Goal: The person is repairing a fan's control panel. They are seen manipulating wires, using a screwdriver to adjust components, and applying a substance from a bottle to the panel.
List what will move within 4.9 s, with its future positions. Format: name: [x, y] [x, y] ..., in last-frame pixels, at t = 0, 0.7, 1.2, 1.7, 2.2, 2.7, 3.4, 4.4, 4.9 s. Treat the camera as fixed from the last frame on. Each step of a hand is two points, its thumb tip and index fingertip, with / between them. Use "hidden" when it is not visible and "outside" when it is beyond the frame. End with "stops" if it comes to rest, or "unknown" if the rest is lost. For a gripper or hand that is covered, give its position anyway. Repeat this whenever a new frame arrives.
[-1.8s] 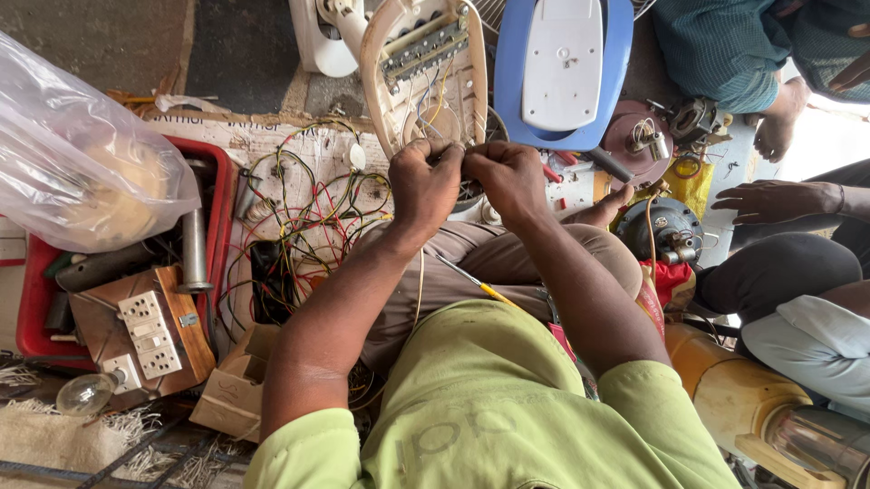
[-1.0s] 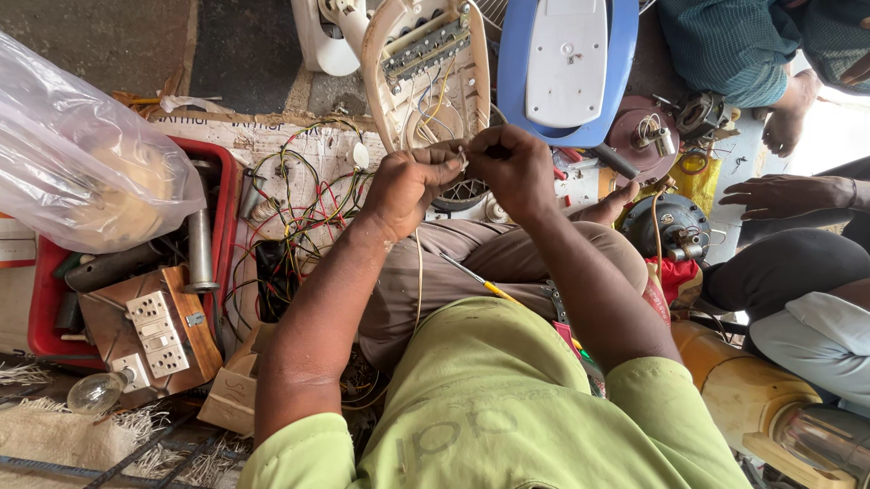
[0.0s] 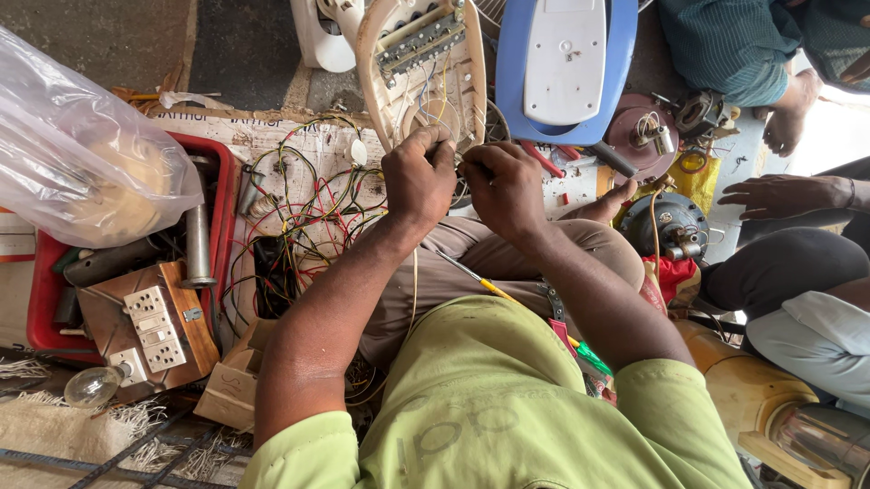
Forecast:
cream power cord: [415, 265] [408, 272] [406, 272] [405, 268] [405, 264] [407, 268] [414, 267] [445, 280] [427, 274]
left hand: [449, 142]/[447, 139] [455, 150]/[462, 131] [457, 161]/[470, 138] [452, 156]/[459, 147] [439, 158]/[452, 149] [457, 168]/[464, 156] [422, 181]/[423, 160] [437, 193]/[425, 181] [446, 191]/[444, 188]
right hand: [467, 165]/[467, 155] [479, 156]/[488, 143] [485, 156]/[484, 147] [513, 142]/[517, 137] [520, 130]/[519, 126] [480, 168]/[486, 164] [511, 206]/[515, 150] [455, 220]/[454, 211] [463, 147]/[467, 130]

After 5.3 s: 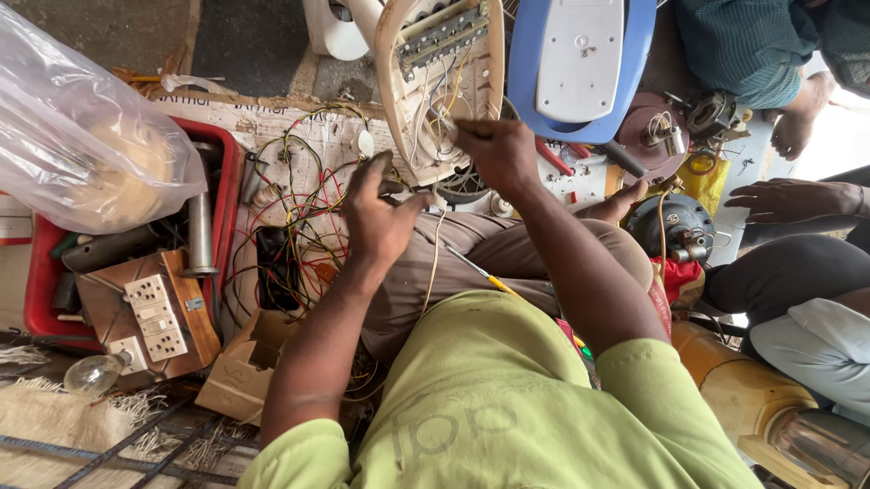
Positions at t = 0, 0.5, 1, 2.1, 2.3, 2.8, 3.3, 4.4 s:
white table fan: [439, 75] [433, 74] [423, 78] [369, 76] [360, 75] [356, 71] [351, 72] [348, 73]
cream power cord: [436, 247] [432, 248] [442, 249] [421, 238] stops
left hand: [431, 195]/[398, 157] [439, 157]/[417, 146] [442, 154]/[413, 145] [418, 130]/[407, 110] [415, 129]/[404, 108] [416, 129]/[404, 111] [413, 130]/[405, 114] [424, 133]/[411, 113]
right hand: [454, 134]/[459, 120] [485, 142]/[484, 136] [448, 177]/[458, 170] [453, 150]/[453, 142] [453, 147]/[454, 142] stops

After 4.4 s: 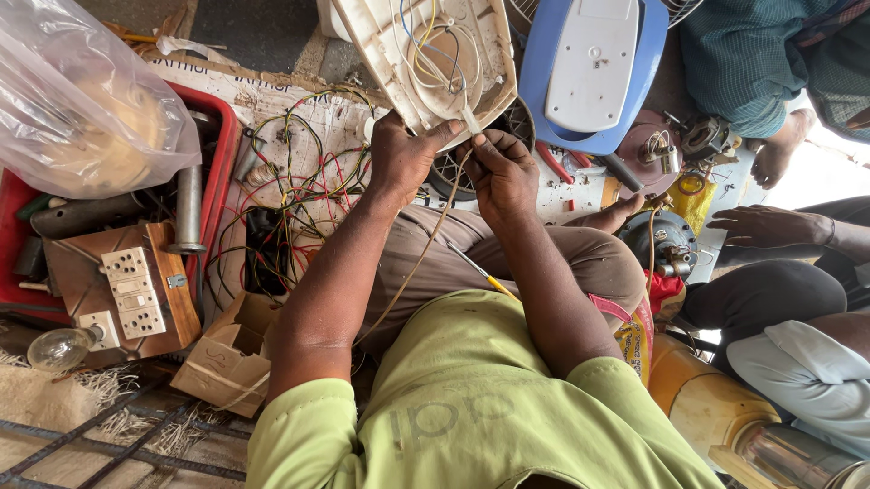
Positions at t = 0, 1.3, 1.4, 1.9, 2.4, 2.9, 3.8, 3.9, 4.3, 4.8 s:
white table fan: [426, 52] [410, 40] [410, 37] [455, 16] [435, 58] outside outside outside outside outside
cream power cord: [438, 228] [428, 217] [429, 220] [449, 218] [449, 233] [441, 203] [420, 162] [393, 185] [401, 181] [394, 181]
left hand: [458, 127]/[446, 106] [459, 115]/[442, 97] [465, 122]/[450, 97] [353, 12]/[371, 20] outside outside outside outside outside outside
right hand: [483, 139]/[484, 137] [469, 124]/[464, 113] [468, 118]/[463, 110] [510, 120]/[508, 82] [474, 86]/outside [553, 68]/outside outside outside outside [475, 95]/[521, 55]

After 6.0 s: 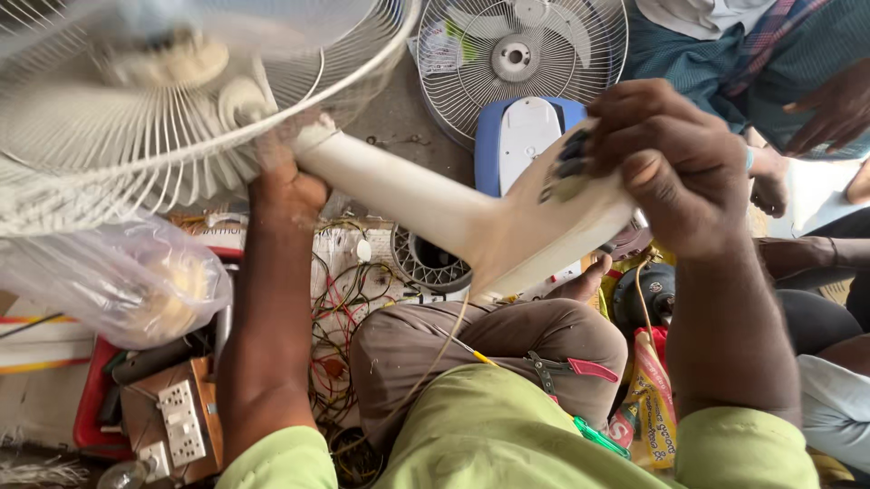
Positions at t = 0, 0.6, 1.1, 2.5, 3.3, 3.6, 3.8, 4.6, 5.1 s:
white table fan: [387, 183] [376, 220] [401, 231] [364, 185] [353, 191] [353, 188] [353, 189] [359, 195] [355, 197]
cream power cord: [442, 350] [469, 374] [466, 398] [421, 356] stops
yellow-handled screwdriver: [494, 295] [494, 295] [494, 295] [540, 193] [406, 218] [399, 218] [398, 216] [385, 224] [389, 222]
left hand: [279, 103]/[294, 100] [354, 185]/[352, 189] [355, 184]/[358, 186] [390, 195]/[339, 155] [386, 197]/[349, 161] stops
right hand: [631, 170]/[601, 162] [437, 171]/[411, 167] [449, 155]/[435, 142] [557, 206]/[556, 199] [430, 227]/[431, 211] [427, 207]/[424, 228] [415, 221]/[434, 234] [402, 215]/[414, 198] [417, 216]/[426, 209]

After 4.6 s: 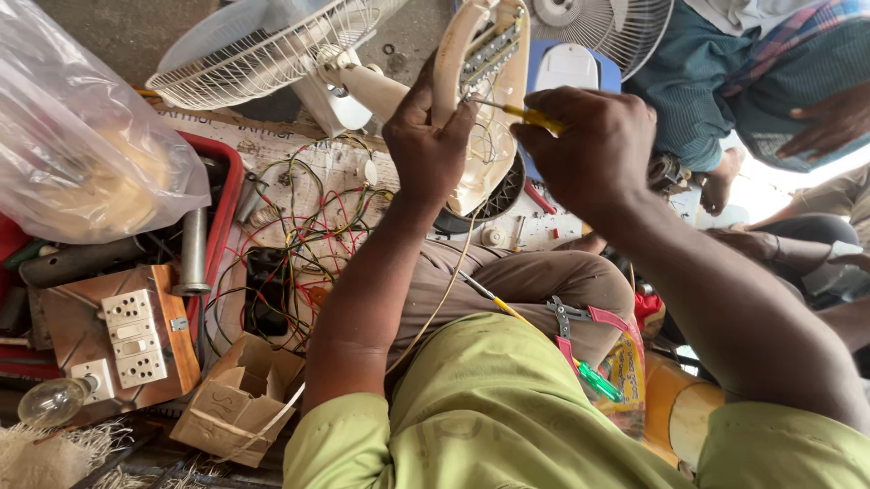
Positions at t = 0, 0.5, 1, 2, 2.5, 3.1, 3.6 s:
yellow-handled screwdriver: [527, 115] [528, 116] [532, 116] [528, 121] [519, 115] [559, 107] [513, 76]
left hand: [470, 102]/[445, 51] [474, 97]/[446, 46] [475, 104]/[443, 53] [475, 106]/[443, 56] [473, 102]/[443, 52] [474, 103]/[442, 49] [480, 118]/[445, 49]
right hand: [519, 115]/[533, 98] [533, 121]/[541, 115] [530, 119]/[542, 108] [530, 127]/[537, 114] [529, 124]/[539, 134] [538, 129]/[550, 105] [485, 93]/[487, 110]

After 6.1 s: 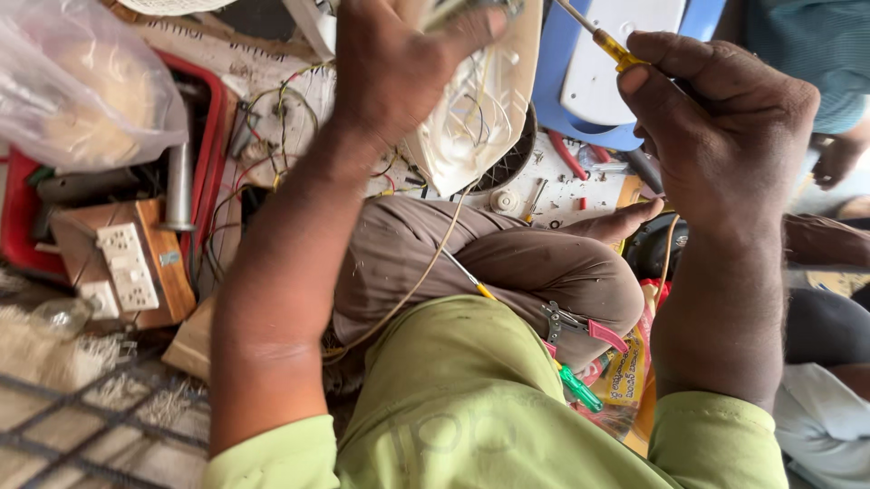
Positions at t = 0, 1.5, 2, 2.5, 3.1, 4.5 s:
white table fan: [462, 68] [388, 54] [382, 54] [383, 62] [391, 54] [387, 50]
yellow-handled screwdriver: [612, 48] [568, 19] [561, 14] [580, 29] [566, 24] outside
left hand: [494, 25]/[456, 0] [474, 24]/outside [462, 15]/outside [486, 25]/outside [476, 20]/outside [482, 19]/outside
right hand: [627, 69]/[637, 47] [564, 33]/[583, 7] [550, 36]/[580, 13] [537, 32]/[575, 9] [565, 43]/[587, 35] outside

